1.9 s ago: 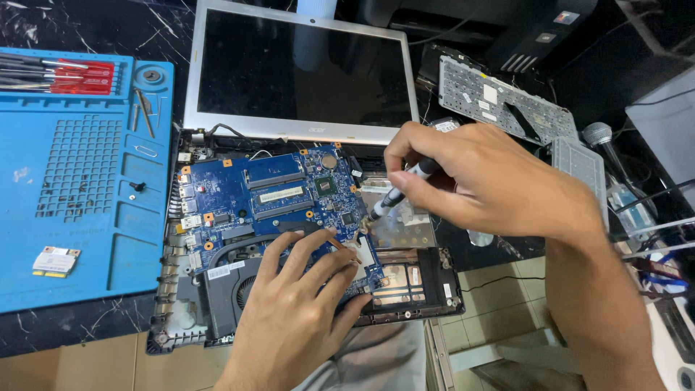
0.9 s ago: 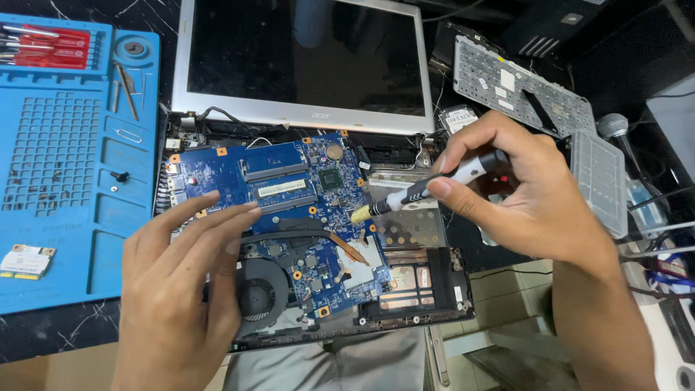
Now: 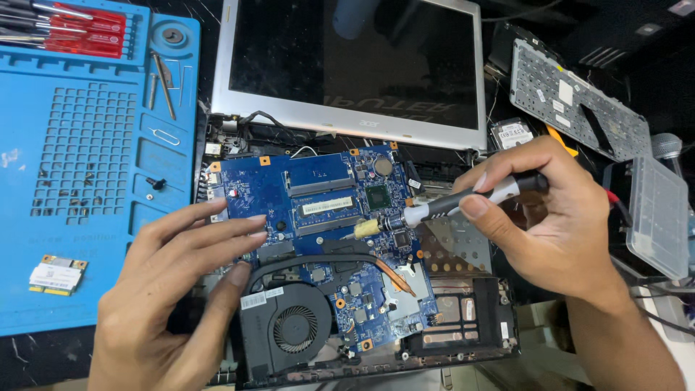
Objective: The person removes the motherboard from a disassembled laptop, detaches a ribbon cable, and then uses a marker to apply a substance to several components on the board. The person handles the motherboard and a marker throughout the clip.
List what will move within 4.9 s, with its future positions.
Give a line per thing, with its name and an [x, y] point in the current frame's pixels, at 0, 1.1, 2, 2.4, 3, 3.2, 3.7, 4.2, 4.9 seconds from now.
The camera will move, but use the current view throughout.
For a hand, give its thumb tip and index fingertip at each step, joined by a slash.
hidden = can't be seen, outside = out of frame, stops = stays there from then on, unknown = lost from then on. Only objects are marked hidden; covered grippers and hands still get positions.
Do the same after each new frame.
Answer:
black and white precision screwdriver with yellowish tip: [458, 202] [420, 213] [340, 215] [344, 210] [349, 205] [345, 207] [350, 215] [350, 222] [362, 217]
left hand: [243, 263]/[261, 239] [283, 291]/[297, 266] [280, 292]/[293, 269] [280, 292]/[295, 266] [283, 293]/[297, 267] [281, 291]/[296, 266] [280, 295]/[295, 266] [283, 296]/[298, 267] [286, 294]/[297, 266]
right hand: [464, 199]/[488, 185] [418, 221]/[435, 196] [339, 224]/[320, 209] [294, 214]/[326, 179] [311, 222]/[348, 172] [365, 238]/[322, 176] [355, 232]/[323, 197] [333, 218]/[349, 192] [388, 232]/[344, 200]

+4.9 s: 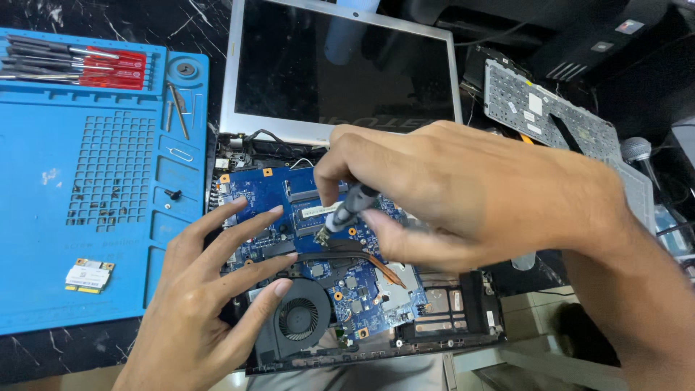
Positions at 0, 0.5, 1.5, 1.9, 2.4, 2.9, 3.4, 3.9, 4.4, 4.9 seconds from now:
black and white precision screwdriver with yellowish tip: [351, 207] [348, 204] [447, 206] [434, 217] [420, 210] [406, 208] [418, 206] [415, 201] [420, 202] [420, 203]
right hand: [372, 219]/[336, 194] [333, 207]/[348, 177] [441, 209]/[454, 192] [412, 225]/[430, 210] [399, 216]/[407, 205] [413, 223]/[382, 198] [406, 209]/[397, 194] [436, 220]/[412, 183] [423, 217]/[401, 187] [414, 208]/[423, 186]

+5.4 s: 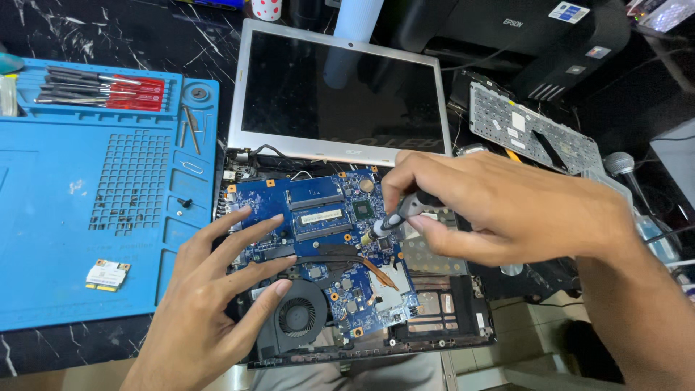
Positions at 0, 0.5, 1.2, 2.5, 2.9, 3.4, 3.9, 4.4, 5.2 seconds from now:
black and white precision screwdriver with yellowish tip: [402, 214] [402, 208] [406, 207] [396, 250] [387, 260] [375, 263] [375, 258] stops
right hand: [417, 222]/[395, 211] [389, 220]/[399, 192] [405, 205]/[394, 198] [394, 265]/[406, 234] [366, 267]/[384, 252] [345, 273]/[357, 255] [354, 287]/[371, 249] [391, 278]/[362, 262] [358, 266]/[378, 244]

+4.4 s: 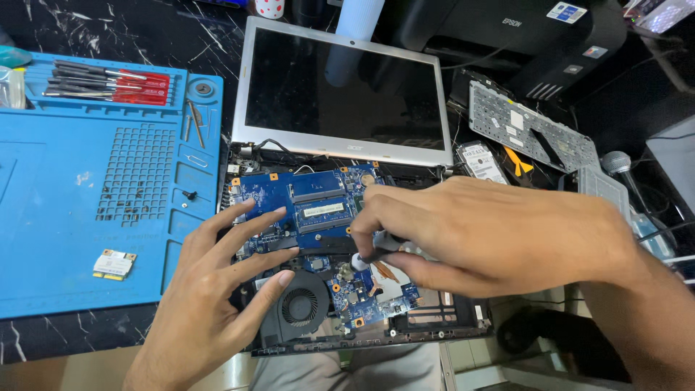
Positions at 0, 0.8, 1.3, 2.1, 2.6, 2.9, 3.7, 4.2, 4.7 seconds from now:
right hand: [395, 266]/[366, 251] [362, 254]/[381, 234] [396, 263]/[373, 244] [359, 254]/[367, 231] [386, 269]/[378, 239] [397, 261]/[371, 243] [372, 270]/[386, 235] [381, 261]/[366, 239] [391, 279]/[372, 237]

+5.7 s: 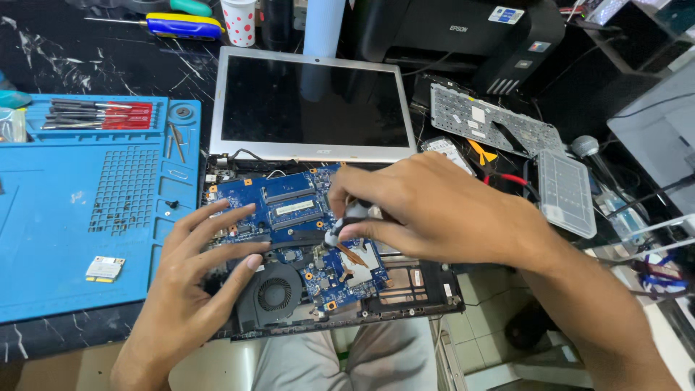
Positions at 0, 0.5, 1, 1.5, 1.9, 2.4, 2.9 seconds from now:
black and white precision screwdriver with yellowish tip: [350, 220] [463, 207] [466, 228] [456, 225] stops
left hand: [257, 260]/[270, 247] [425, 251]/[420, 238] [449, 260]/[445, 243] [441, 262]/[439, 247] [356, 268]/[355, 231] [310, 316]/[295, 237] [305, 308]/[295, 236]
right hand: [342, 240]/[346, 215] [484, 216]/[479, 203] [473, 229]/[475, 221] [461, 232]/[469, 221] [410, 250]/[406, 242] [344, 261]/[341, 246] [334, 246]/[338, 232]

